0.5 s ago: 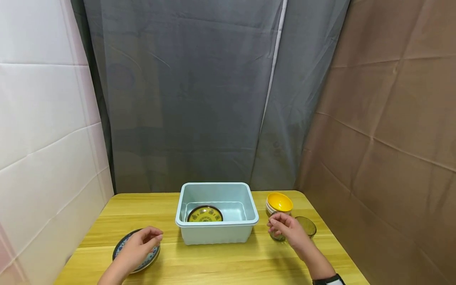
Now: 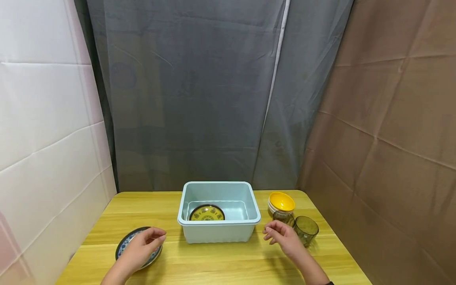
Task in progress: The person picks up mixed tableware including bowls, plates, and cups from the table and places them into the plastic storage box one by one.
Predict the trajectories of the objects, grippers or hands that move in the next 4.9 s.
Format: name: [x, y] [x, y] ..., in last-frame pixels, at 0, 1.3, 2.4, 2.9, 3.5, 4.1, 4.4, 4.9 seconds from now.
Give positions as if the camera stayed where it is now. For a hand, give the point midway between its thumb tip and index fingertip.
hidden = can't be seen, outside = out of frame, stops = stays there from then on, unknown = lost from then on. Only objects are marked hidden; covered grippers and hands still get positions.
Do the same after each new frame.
blue and white patterned plate: [139, 246] [139, 246] [139, 246] [139, 247] [136, 245] [137, 236] [138, 233] [148, 232]
left hand: [170, 235] [138, 231] [125, 247] [123, 246] [120, 241] [120, 232] [123, 229] [137, 225]
right hand: [271, 229] [267, 238] [268, 242] [267, 243] [266, 245] [269, 242] [273, 235] [271, 230]

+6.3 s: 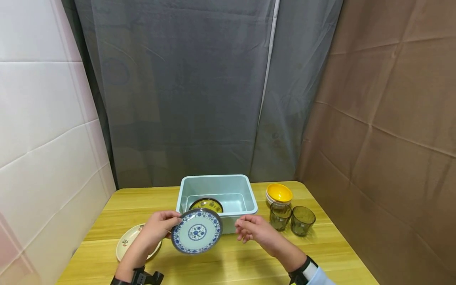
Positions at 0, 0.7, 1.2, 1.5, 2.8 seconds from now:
blue and white patterned plate: [197, 231] [210, 230] [212, 228] [212, 228] [230, 206]
left hand: [187, 219] [198, 219] [199, 219] [199, 219] [167, 219]
right hand: [241, 226] [236, 223] [235, 222] [235, 221] [252, 204]

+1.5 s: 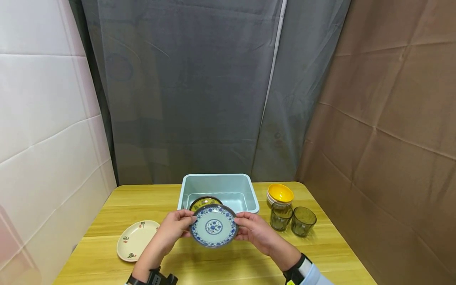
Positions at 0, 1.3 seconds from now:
blue and white patterned plate: [214, 226] [231, 205]
left hand: [201, 218] [168, 217]
right hand: [237, 220] [254, 204]

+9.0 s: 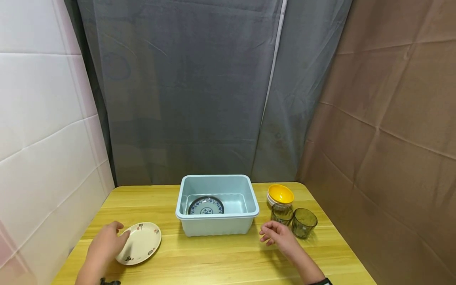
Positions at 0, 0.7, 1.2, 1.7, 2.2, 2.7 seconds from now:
cream floral plate: [140, 243] [140, 243] [139, 242] [140, 235] [140, 230] [159, 230]
left hand: [132, 230] [121, 249] [125, 242] [126, 234] [129, 230] [149, 226]
right hand: [267, 228] [266, 230] [265, 230] [269, 229] [272, 222] [267, 218]

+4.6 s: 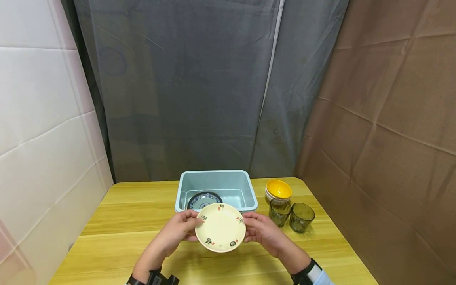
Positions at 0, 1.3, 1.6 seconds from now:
cream floral plate: [220, 227] [234, 217] [235, 204]
left hand: [208, 220] [184, 229] [181, 231]
right hand: [245, 221] [256, 214] [257, 201]

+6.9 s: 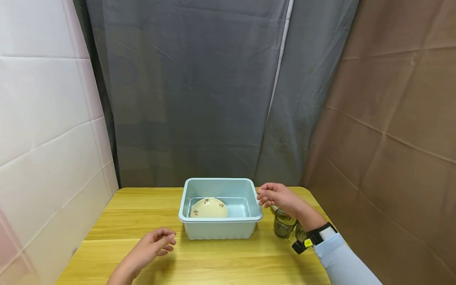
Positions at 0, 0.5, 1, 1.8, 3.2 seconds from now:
right hand: [264, 194] [270, 226] [275, 233] [325, 219] [321, 229]

